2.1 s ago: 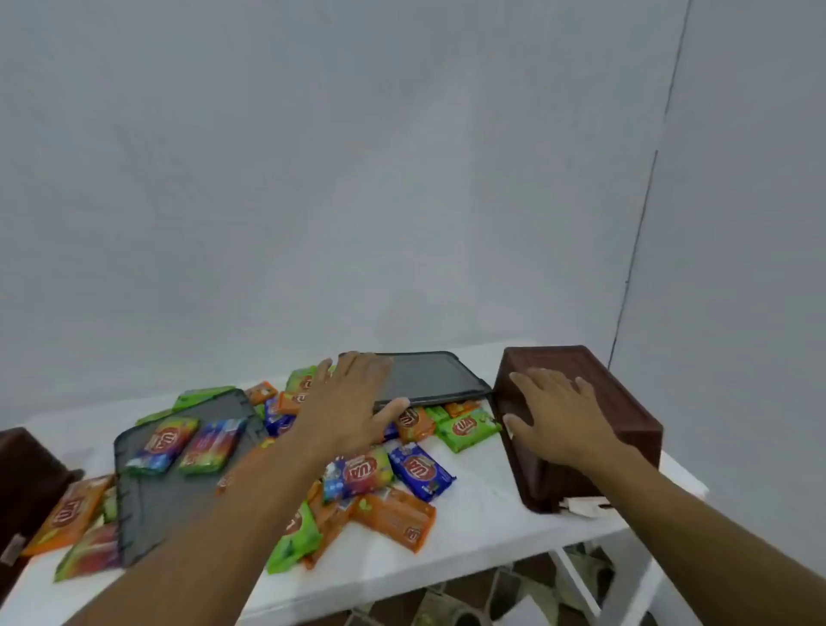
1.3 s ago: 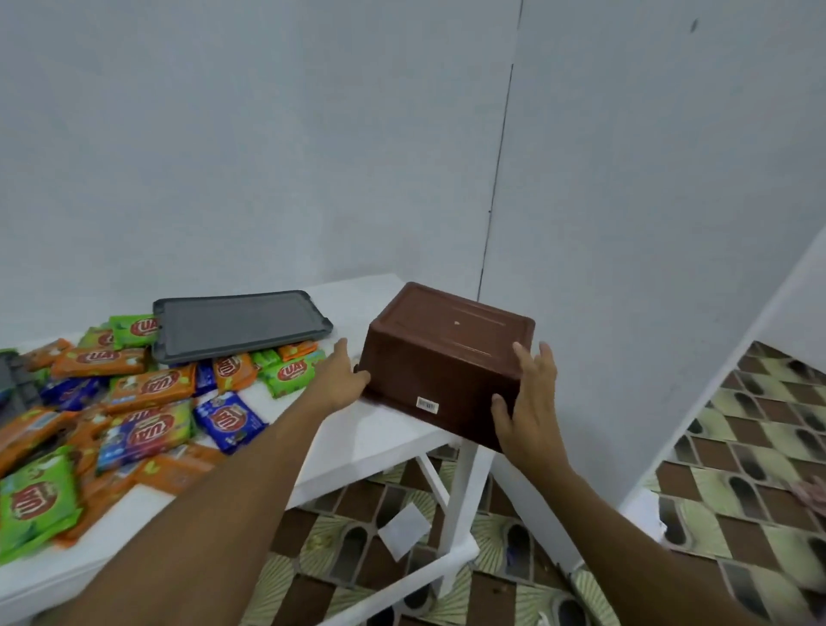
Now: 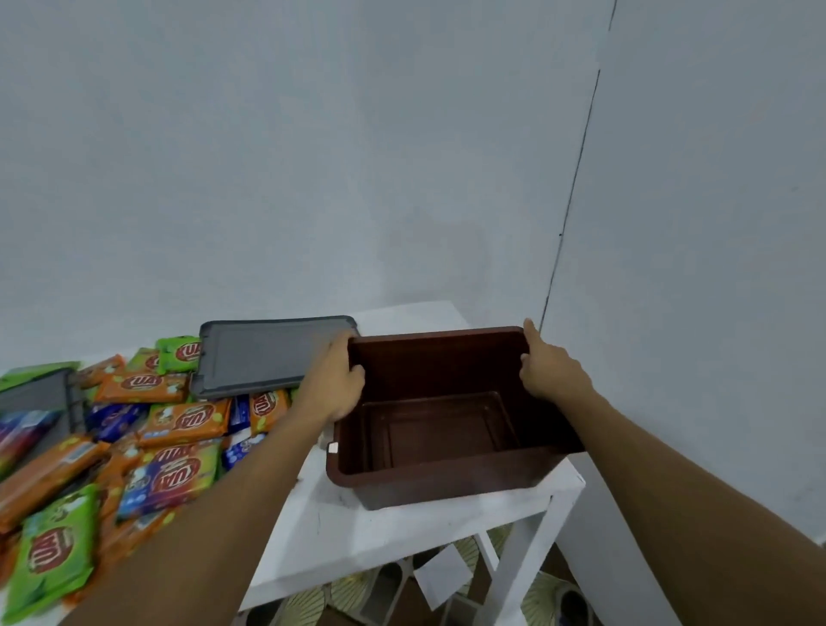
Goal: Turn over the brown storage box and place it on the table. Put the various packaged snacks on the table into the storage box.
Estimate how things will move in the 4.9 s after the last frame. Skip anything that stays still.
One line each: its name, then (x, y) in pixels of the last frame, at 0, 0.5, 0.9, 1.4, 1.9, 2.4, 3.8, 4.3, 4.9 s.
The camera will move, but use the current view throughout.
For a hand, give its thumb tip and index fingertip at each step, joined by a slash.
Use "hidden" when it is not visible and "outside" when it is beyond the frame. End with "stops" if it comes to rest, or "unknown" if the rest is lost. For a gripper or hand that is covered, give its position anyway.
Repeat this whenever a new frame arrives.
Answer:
brown storage box: (452, 416) (467, 413) (470, 399) (425, 398) stops
rainbow snack packet: (170, 478) (170, 478) (170, 478) (170, 478) (170, 478) (147, 469) (383, 406) stops
blue snack packet: (241, 450) (241, 450) (241, 450) (241, 450) (241, 450) (238, 473) (441, 395) stops
left hand: (357, 355)/(360, 334) (365, 362)/(368, 340) (365, 353)/(366, 327) (319, 353)/(310, 333) (151, 508)/(176, 456) (130, 509)/(146, 428) (381, 420)/(379, 384) (375, 422)/(375, 389) (309, 383)/(306, 358)
right hand: (524, 352)/(531, 310) (529, 358)/(527, 326) (531, 348)/(531, 314) (459, 343)/(465, 308) (292, 375)/(287, 358) (222, 490)/(245, 437) (454, 408)/(427, 382) (453, 403)/(441, 381) (387, 368)/(378, 358)

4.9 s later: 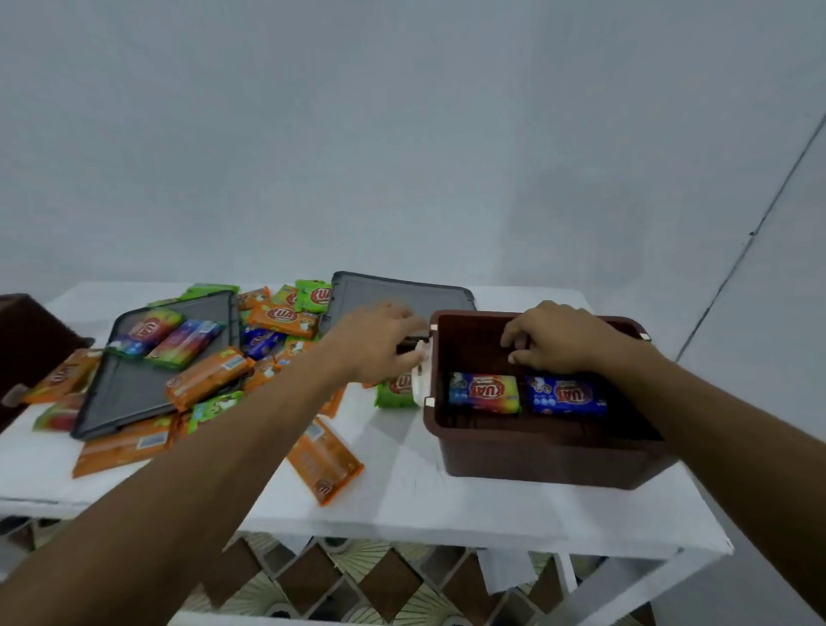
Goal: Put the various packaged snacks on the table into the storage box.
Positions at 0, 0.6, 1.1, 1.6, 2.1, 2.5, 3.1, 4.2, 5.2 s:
green snack packet: (214, 410) (212, 450) (230, 448) (327, 361) (495, 376) (498, 430) stops
orange snack packet: (323, 459) (310, 460) (330, 419) (445, 334) (583, 408) (579, 435) stops
orange snack packet: (292, 352) (292, 352) (292, 352) (292, 352) (292, 352) (292, 352) (292, 352) (292, 352) (296, 369)
left hand: (426, 352)/(425, 325) (200, 494)/(256, 408) (208, 475)/(264, 417) (325, 358)/(326, 340) (502, 366)/(507, 354) (485, 418)/(499, 425) (489, 409)/(489, 376) (464, 355)/(461, 342) (204, 350)/(212, 362)
right hand: (507, 354)/(499, 341) (288, 478)/(307, 422) (323, 394)/(320, 404) (431, 324)/(428, 316) (580, 404)/(568, 391) (589, 426)/(565, 426) (578, 411)/(558, 376) (547, 355)/(528, 357) (288, 395)/(300, 365)

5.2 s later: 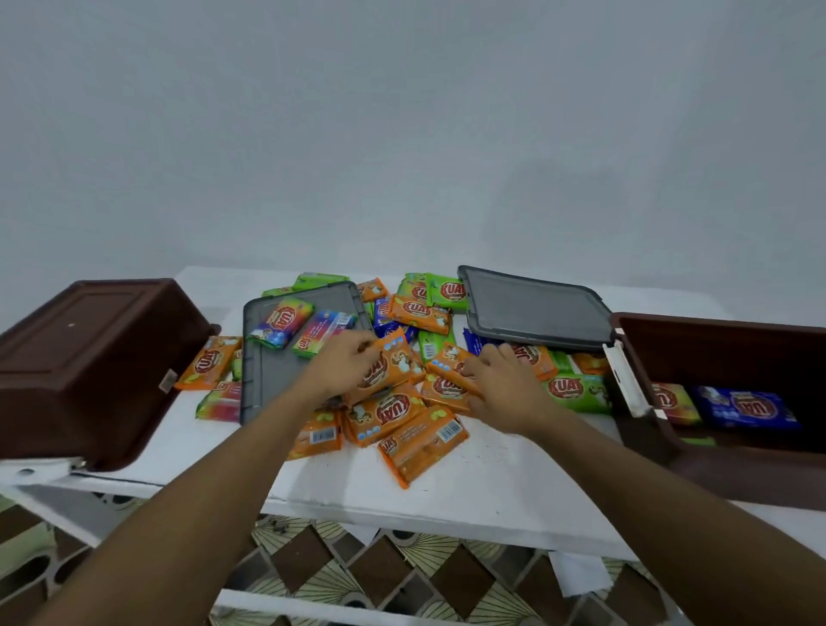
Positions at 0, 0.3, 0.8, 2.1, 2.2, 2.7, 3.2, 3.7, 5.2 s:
orange snack packet: (383, 368) (378, 373) (502, 324) (677, 398) (680, 398) (703, 388) (693, 400) (666, 392) (666, 392)
orange snack packet: (454, 367) (470, 372) (601, 318) (739, 397) (741, 398) (777, 395) (762, 398) hidden (753, 400)
orange snack packet: (423, 444) (423, 444) (423, 444) (423, 444) (423, 444) (423, 444) (423, 444) (423, 444) (619, 327)
orange snack packet: (447, 394) (447, 394) (447, 394) (447, 394) (447, 394) (447, 394) (447, 394) (447, 394) (737, 361)
left hand: (377, 344)/(379, 356) (376, 342)/(385, 360) (514, 356)/(502, 308) (681, 412)/(675, 369) (680, 415)/(678, 368) (698, 412)/(714, 423) (706, 384)/(705, 392) (503, 381)/(507, 355) (639, 299)/(632, 302)
right hand: (459, 394)/(461, 362) (465, 408)/(472, 343) (614, 344)/(603, 297) (762, 415)/(739, 371) (766, 416)/(747, 375) (802, 427)/(783, 441) (772, 397)/(756, 400) (645, 344)/(642, 352) (749, 347)/(719, 343)

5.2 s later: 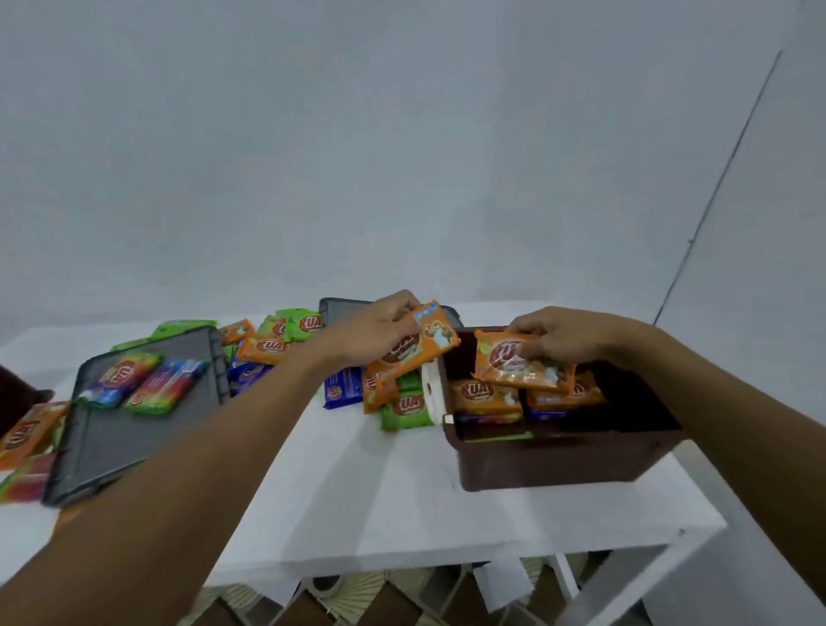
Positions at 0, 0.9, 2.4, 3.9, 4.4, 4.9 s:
orange snack packet: (410, 343) (517, 433) (507, 433) stops
orange snack packet: (521, 360) (578, 432) stops
orange snack packet: (236, 456) (236, 456) (236, 456) (265, 449) (255, 468) (255, 477)
orange snack packet: (378, 391) (378, 391) hidden (373, 422) (376, 435) (358, 464)
left hand: (425, 316)/(424, 319) (502, 417)/(518, 427) (465, 384)/(466, 361) (270, 471)/(278, 412) (242, 483)/(289, 440) (255, 501)/(274, 441)
right hand: (518, 347)/(501, 347) (593, 418)/(573, 432) (535, 366)/(522, 374) (334, 450)/(350, 413) (376, 458)/(333, 413) (339, 491)/(328, 435)

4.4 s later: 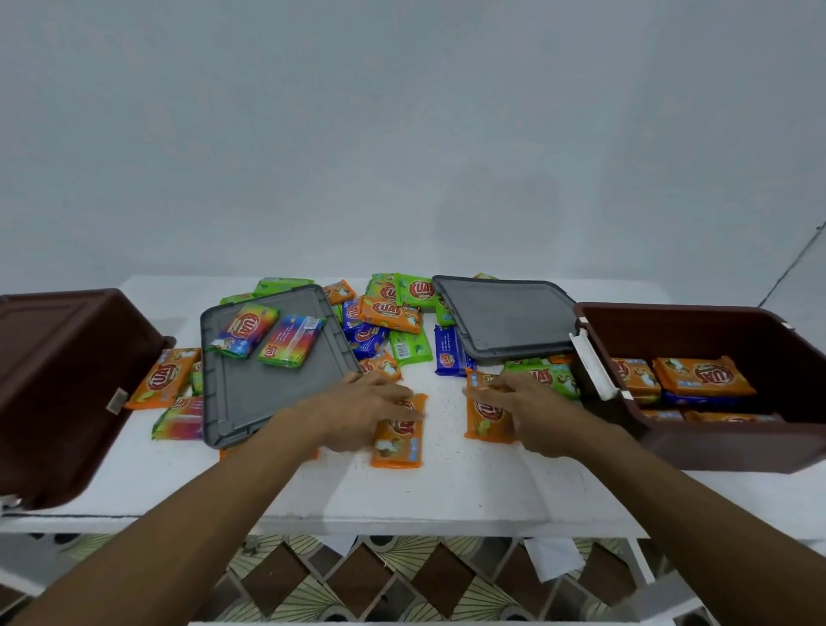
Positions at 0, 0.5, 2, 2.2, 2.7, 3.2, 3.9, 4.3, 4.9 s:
orange snack packet: (399, 428) (401, 438) (641, 370) (644, 369) (644, 369) (634, 367) stops
orange snack packet: (489, 407) (474, 435) (685, 371) (688, 370) (689, 370) (706, 367) stops
orange snack packet: (256, 448) (256, 448) (256, 448) (256, 448) (256, 448) (256, 448) (256, 448) (294, 443) (356, 404)
orange snack packet: (379, 367) (379, 367) (379, 367) (379, 367) (379, 367) (387, 380) (398, 400) (416, 412) (476, 410)
left hand: (384, 442)/(425, 404) (404, 461)/(410, 404) (638, 384)/(639, 343) (643, 380)/(636, 343) (641, 381)/(628, 357) (502, 357)/(494, 336) (416, 446)/(425, 401) (305, 473)/(301, 431) (353, 393)/(333, 346)
right hand: (513, 429)/(468, 381) (485, 459)/(462, 402) (721, 379)/(695, 354) (715, 383)/(693, 351) (714, 391)/(693, 354) (631, 330)/(614, 327) (460, 424)/(442, 380) (421, 438)/(432, 417) (482, 433)/(490, 393)

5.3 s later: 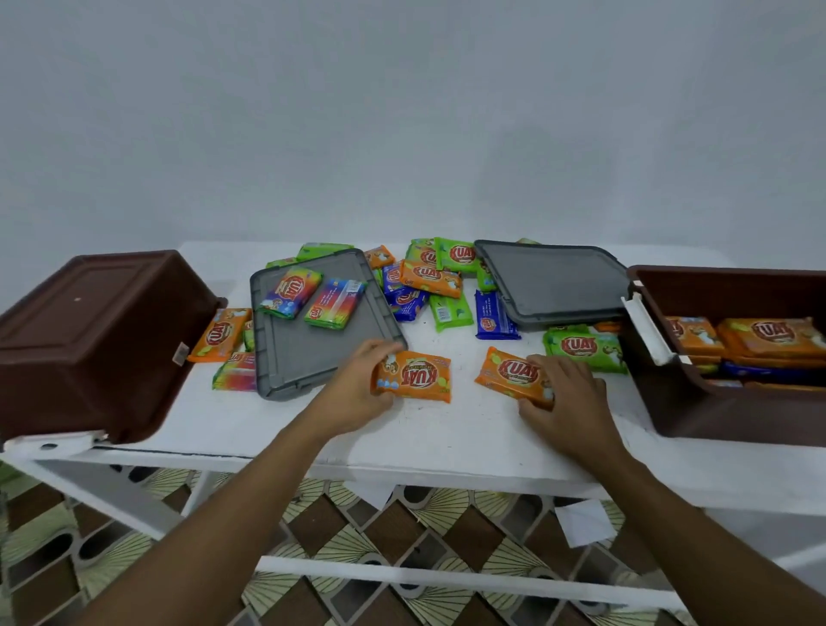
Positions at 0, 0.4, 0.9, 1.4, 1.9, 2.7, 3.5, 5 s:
orange snack packet: (414, 376) (439, 393) (460, 405) (456, 386) (572, 316) (716, 383) (723, 384) (723, 384)
orange snack packet: (516, 376) (524, 373) (529, 374) (536, 366) (763, 309) (804, 388) (819, 388) (819, 388)
left hand: (395, 397)/(404, 345) (448, 398)/(433, 362) (464, 421)/(459, 376) (469, 412)/(456, 367) (584, 298)/(584, 299) (726, 378)/(720, 371) (724, 365)/(700, 359) (431, 344)/(421, 302)
right hand: (521, 397)/(531, 356) (522, 396)/(539, 357) (529, 397)/(542, 363) (542, 402)/(535, 347) (729, 283)/(738, 304) (818, 385)/(781, 381) (809, 358)/(794, 350) (493, 367)/(492, 326)

